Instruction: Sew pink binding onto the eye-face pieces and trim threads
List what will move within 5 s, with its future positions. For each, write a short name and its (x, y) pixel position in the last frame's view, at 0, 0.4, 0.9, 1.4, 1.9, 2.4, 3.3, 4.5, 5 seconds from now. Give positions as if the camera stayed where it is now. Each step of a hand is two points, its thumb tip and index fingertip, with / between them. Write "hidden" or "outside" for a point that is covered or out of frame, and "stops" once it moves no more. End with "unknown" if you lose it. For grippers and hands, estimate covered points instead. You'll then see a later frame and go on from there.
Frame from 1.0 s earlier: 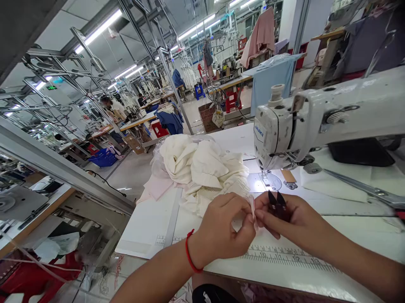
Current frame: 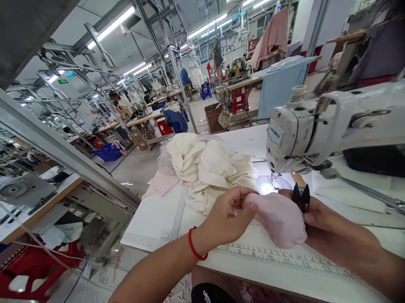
pink eye-face fabric piece: (278, 218) (270, 216) (265, 209) (262, 202) (259, 203) (261, 213) (256, 230) (277, 234) (276, 207)
black thread snips: (301, 199) (298, 201) (306, 213) (317, 222) (315, 220) (309, 233) (295, 219) (311, 211) (312, 234)
left hand: (257, 208)/(256, 195) (252, 202)/(253, 202) (246, 202)/(254, 207) (244, 207)/(257, 218) (242, 206)/(248, 218) (259, 208)/(261, 210) (259, 213)/(260, 213) (277, 208)/(276, 211) (277, 212)/(294, 203)
right hand: (296, 207)/(284, 210) (288, 213)/(290, 217) (275, 204)/(272, 204) (285, 207)/(280, 209) (283, 206)/(278, 209) (271, 209)/(266, 208) (263, 207)/(267, 221) (277, 208)/(282, 222) (323, 224)/(285, 210)

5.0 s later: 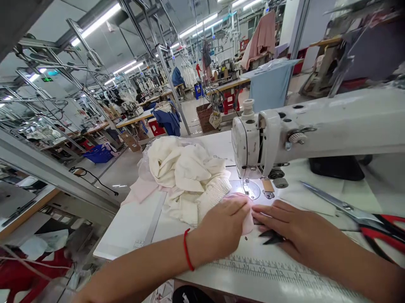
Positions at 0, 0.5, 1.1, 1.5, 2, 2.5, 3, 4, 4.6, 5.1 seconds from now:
pink eye-face fabric piece: (243, 212) (236, 196) (239, 198) (238, 197) (236, 197) (239, 199) (240, 199) (243, 198) stops
black thread snips: (272, 237) (263, 224) (266, 225) (266, 225) (267, 224) (264, 220) (265, 220) (268, 220) stops
left hand: (243, 217)/(258, 207) (228, 199)/(246, 190) (232, 199)/(249, 196) (232, 199)/(248, 196) (230, 198)/(250, 195) (230, 204)/(249, 201) (234, 206)/(251, 200) (237, 211)/(251, 202) stops
right hand: (283, 227)/(251, 215) (271, 219)/(246, 204) (275, 219)/(250, 206) (277, 222)/(250, 207) (276, 218)/(250, 204) (271, 215)/(246, 197) (271, 215)/(248, 200) (269, 215)/(250, 200) (272, 209)/(253, 196) (274, 212)/(252, 196)

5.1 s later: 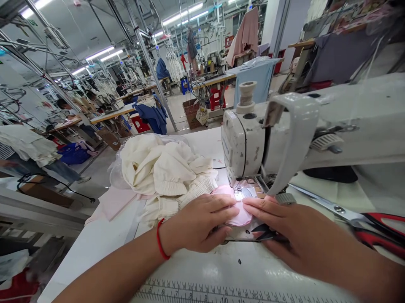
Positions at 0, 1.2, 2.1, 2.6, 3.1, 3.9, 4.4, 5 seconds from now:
pink eye-face fabric piece: (235, 208) (228, 196) (227, 194) stops
black thread snips: (264, 233) (264, 243) (259, 231) (260, 235) (259, 230) (262, 229) (262, 237) (259, 235)
left hand: (231, 231)/(241, 216) (230, 223)/(245, 211) (231, 226)/(241, 210) (230, 231)/(241, 212) (233, 229)/(243, 211) (234, 232)/(242, 211) (236, 243)/(242, 214) (234, 232)/(241, 211)
right hand: (269, 226)/(243, 206) (266, 236)/(239, 218) (260, 225)/(239, 207) (260, 230)/(237, 210) (261, 225)/(239, 206) (262, 227)/(239, 209) (258, 233)/(236, 214) (254, 231)/(235, 209)

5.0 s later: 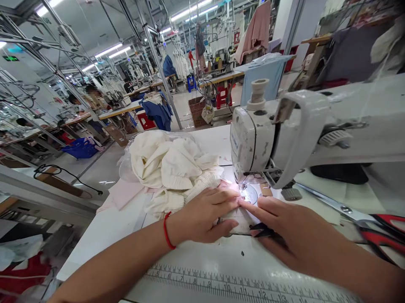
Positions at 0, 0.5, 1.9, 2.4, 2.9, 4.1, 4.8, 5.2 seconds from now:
pink eye-face fabric piece: (229, 190) (233, 193) (231, 192) (231, 189) (228, 209) (237, 228) (242, 239) (240, 247)
black thread snips: (263, 231) (264, 231) (265, 225) (270, 222) hidden (294, 240) (277, 254) (277, 246)
left hand: (238, 226)/(246, 207) (239, 229)/(248, 210) (243, 226)/(244, 205) (246, 223)/(240, 199) (224, 200)/(227, 197) (206, 194)/(222, 204) (237, 232)/(234, 215) (236, 234)/(233, 205)
right hand: (258, 226)/(239, 205) (265, 227)/(244, 213) (262, 222)/(242, 200) (267, 217)/(250, 205) unknown

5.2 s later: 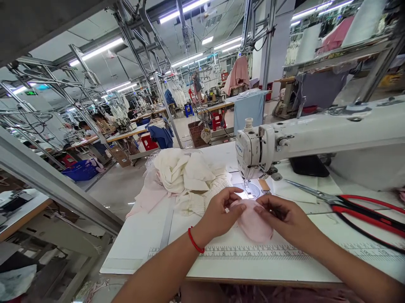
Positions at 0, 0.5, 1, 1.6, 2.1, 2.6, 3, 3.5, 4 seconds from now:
black thread snips: (277, 213) (278, 207) (277, 206) (276, 205) (273, 207) (276, 207) (274, 205) (273, 208) (276, 208)
left hand: (250, 210)/(244, 194) (241, 201)/(239, 191) (251, 213)/(247, 211) (247, 212)/(241, 210) (248, 213)/(249, 210) (250, 210)/(250, 209) (256, 219)/(249, 216) (255, 213)/(250, 212) (261, 207)/(251, 213)

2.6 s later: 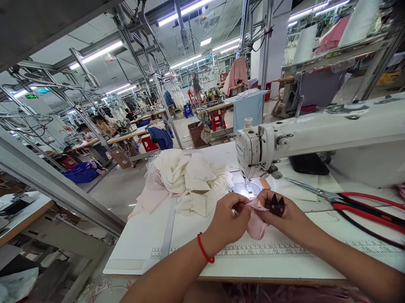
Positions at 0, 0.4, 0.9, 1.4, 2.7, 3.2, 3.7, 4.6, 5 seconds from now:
pink eye-face fabric piece: (256, 220) (257, 221) (255, 221) (256, 222) (257, 223) (255, 221) (246, 225) (255, 215) (252, 210)
black thread snips: (277, 205) (275, 203) (274, 206) (277, 206) hidden (281, 229) (267, 235) (287, 199) (281, 203)
left hand: (251, 209)/(251, 208) (258, 217)/(250, 215) (256, 212)/(251, 210) (262, 205)/(253, 212) (263, 206)/(253, 210) (262, 202)/(251, 209) (256, 210)/(245, 213) (245, 206)/(251, 214) (249, 211)/(254, 214)

